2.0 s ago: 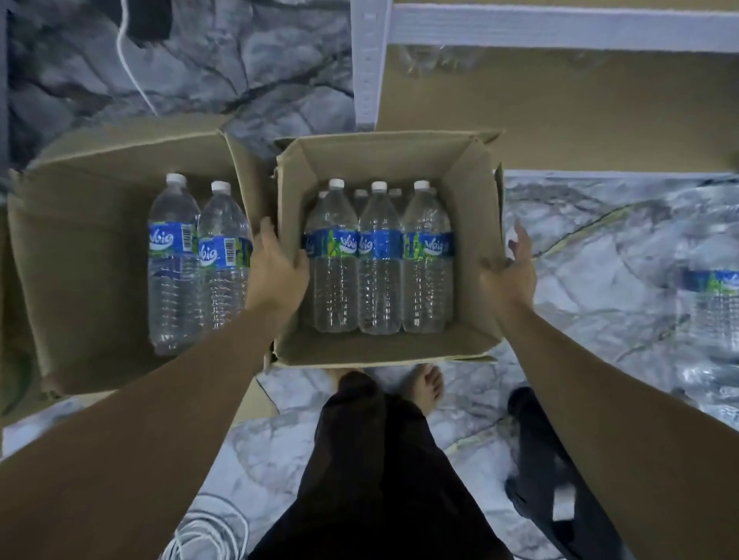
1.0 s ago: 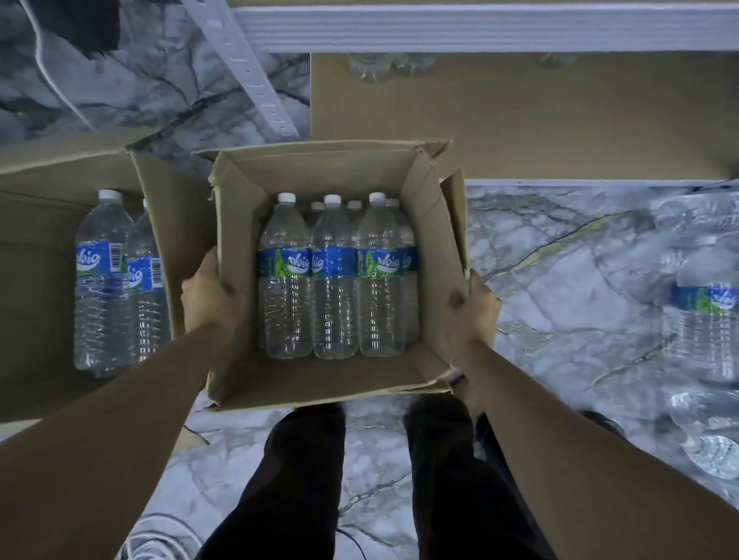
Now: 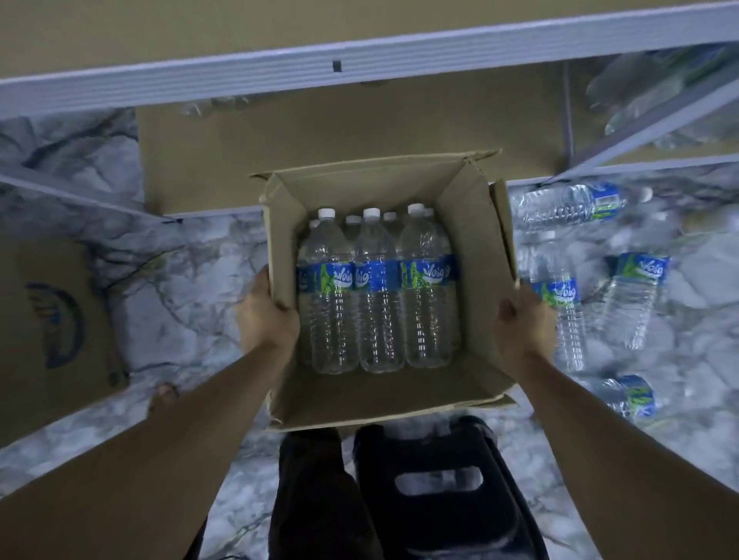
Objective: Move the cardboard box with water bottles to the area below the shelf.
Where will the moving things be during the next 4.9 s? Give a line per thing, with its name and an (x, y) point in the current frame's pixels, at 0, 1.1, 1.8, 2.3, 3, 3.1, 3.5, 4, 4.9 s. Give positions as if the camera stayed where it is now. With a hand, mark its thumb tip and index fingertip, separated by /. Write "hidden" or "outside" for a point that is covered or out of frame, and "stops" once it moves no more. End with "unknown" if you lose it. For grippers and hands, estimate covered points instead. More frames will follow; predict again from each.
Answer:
open cardboard box with flap: (55, 335) (55, 335) (55, 335) (73, 332) (73, 338) (81, 342) (134, 353) (184, 344) (181, 337)
left hand: (275, 307)/(272, 264) (256, 270)/(265, 277) outside outside outside outside outside outside (2, 393)/(2, 383)
right hand: (511, 303)/(512, 285) (449, 310)/(477, 288) outside outside (15, 368)/(41, 362) (36, 370)/(62, 363) (131, 376)/(156, 365) (224, 361)/(237, 358) (238, 355)/(250, 349)

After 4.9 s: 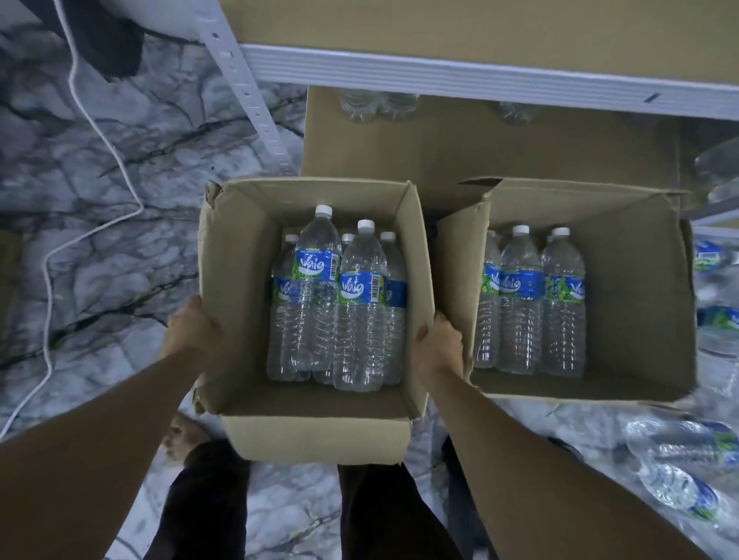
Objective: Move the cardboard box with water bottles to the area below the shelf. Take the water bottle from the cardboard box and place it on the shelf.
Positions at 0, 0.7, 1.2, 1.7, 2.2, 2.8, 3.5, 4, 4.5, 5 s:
water bottle with blue label: (488, 300) (488, 300) (488, 300) (488, 300) (483, 295) (478, 300) (480, 307) (477, 306) (483, 302) (621, 291)
water bottle with blue label: (521, 300) (521, 300) (521, 300) (521, 300) (526, 299) (523, 307) (521, 309) (518, 310) (523, 308) (681, 304)
left hand: (208, 325)/(201, 317) (304, 350)/(315, 346) (473, 306)/(478, 304) (561, 285)/(528, 275) (504, 290)/(452, 277) (502, 299)/(447, 277) (519, 305)/(455, 287) (515, 307)/(469, 293) (509, 308)/(477, 292) (654, 302)/(599, 271)
right hand: (428, 327)/(430, 325) (464, 363)/(451, 347) (581, 349)/(564, 334) (604, 312)/(595, 293) (514, 308)/(552, 290) (513, 311)/(541, 301) (500, 312)/(537, 297) (499, 309)/(537, 292) (504, 315)/(525, 301) (635, 315)/(688, 283)

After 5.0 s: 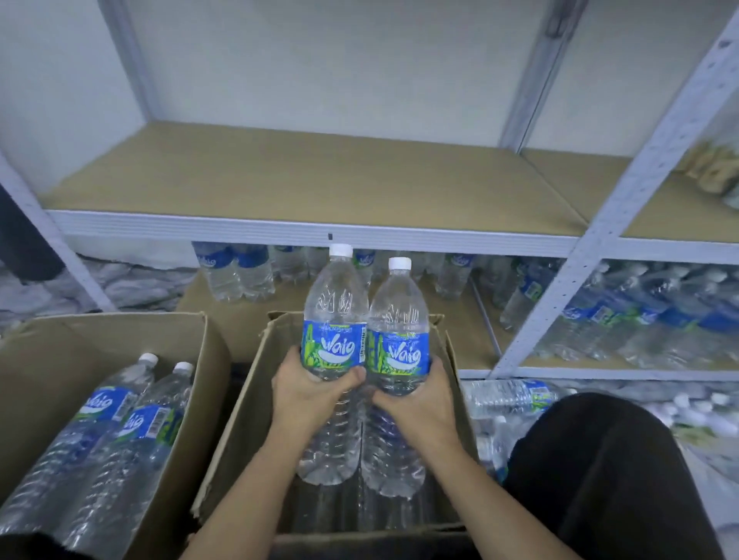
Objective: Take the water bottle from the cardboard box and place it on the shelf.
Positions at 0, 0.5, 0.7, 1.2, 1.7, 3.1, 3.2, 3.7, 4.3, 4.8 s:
water bottle with blue label: (334, 364) (424, 179) (466, 97) (469, 65) (455, 55) (435, 83) (441, 83) (438, 84) (437, 91) (434, 89)
water bottle with blue label: (396, 375) (502, 207) (544, 127) (526, 86) (515, 77) (499, 95) stops
left hand: (364, 372)/(327, 356) (482, 202)/(425, 172) (519, 121)/(475, 84) (506, 75)/(470, 42) (488, 65)/(454, 41) (471, 90)/(438, 65) (474, 93)/(443, 65) (471, 85)/(439, 67) (460, 124)/(431, 88) (455, 123)/(429, 88)
right hand: (362, 392)/(403, 359) (472, 223)/(531, 175) (517, 139)/(578, 88) (499, 87)/(551, 44) (492, 86)/(534, 57) (480, 174)/(484, 173) (484, 170)/(481, 169) (482, 174)/(484, 175) stops

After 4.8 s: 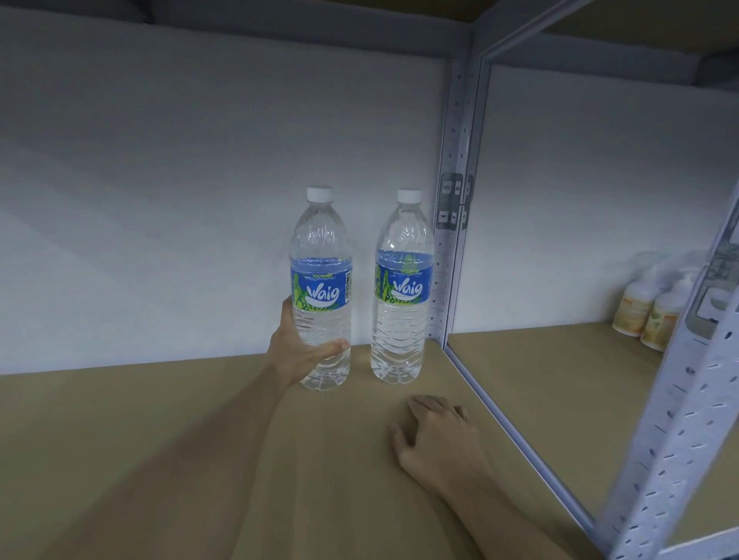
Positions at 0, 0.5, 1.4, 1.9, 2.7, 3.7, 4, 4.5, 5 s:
left hand: (347, 343)/(307, 299) (349, 343)/(305, 300) outside outside outside outside outside outside outside
right hand: (392, 423)/(404, 403) (391, 424)/(405, 402) (357, 535)/(369, 509) outside outside outside outside outside outside

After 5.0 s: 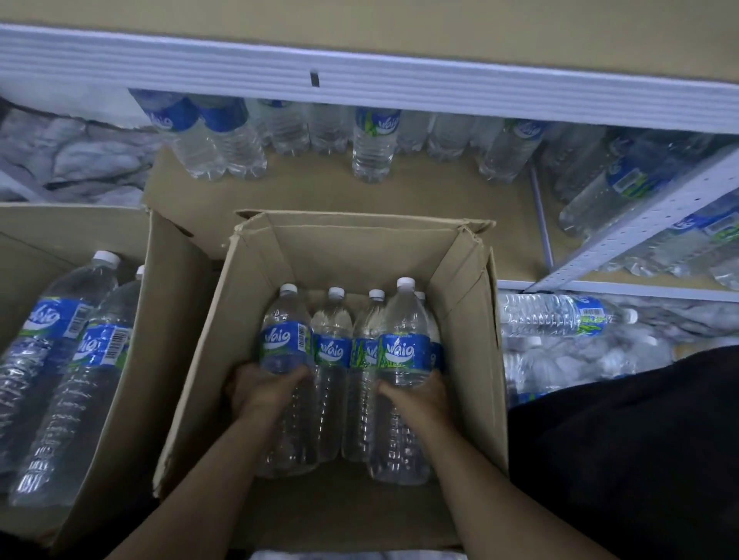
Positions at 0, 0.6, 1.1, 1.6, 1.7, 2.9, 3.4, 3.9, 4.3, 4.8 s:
water bottle with blue label: (402, 379) (430, 349) hidden hidden outside outside outside stops
water bottle with blue label: (286, 379) (305, 397) hidden hidden hidden outside outside outside outside outside
left hand: (314, 364)/(276, 374) (367, 361)/(293, 303) (474, 13)/outside outside outside outside outside outside outside outside
right hand: (368, 382)/(417, 370) (374, 355)/(425, 312) (464, 77)/outside outside outside outside outside outside outside outside

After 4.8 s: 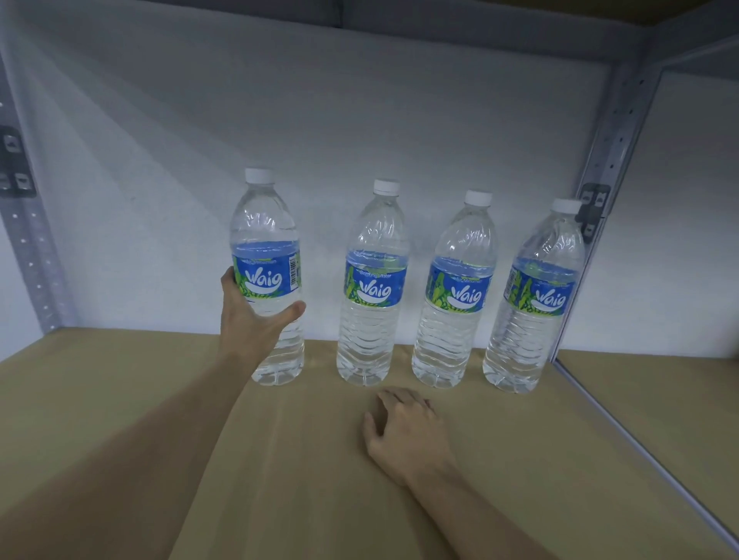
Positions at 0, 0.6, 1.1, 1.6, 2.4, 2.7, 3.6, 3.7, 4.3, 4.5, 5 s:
left hand: (304, 304)/(250, 265) (308, 303)/(257, 263) (307, 305)/(259, 266) (307, 334)/(247, 302) outside outside outside outside outside outside outside
right hand: (366, 411)/(375, 394) (366, 410)/(376, 390) (366, 410)/(376, 391) (368, 411)/(376, 394) (344, 535)/(345, 505) outside outside outside outside outside outside

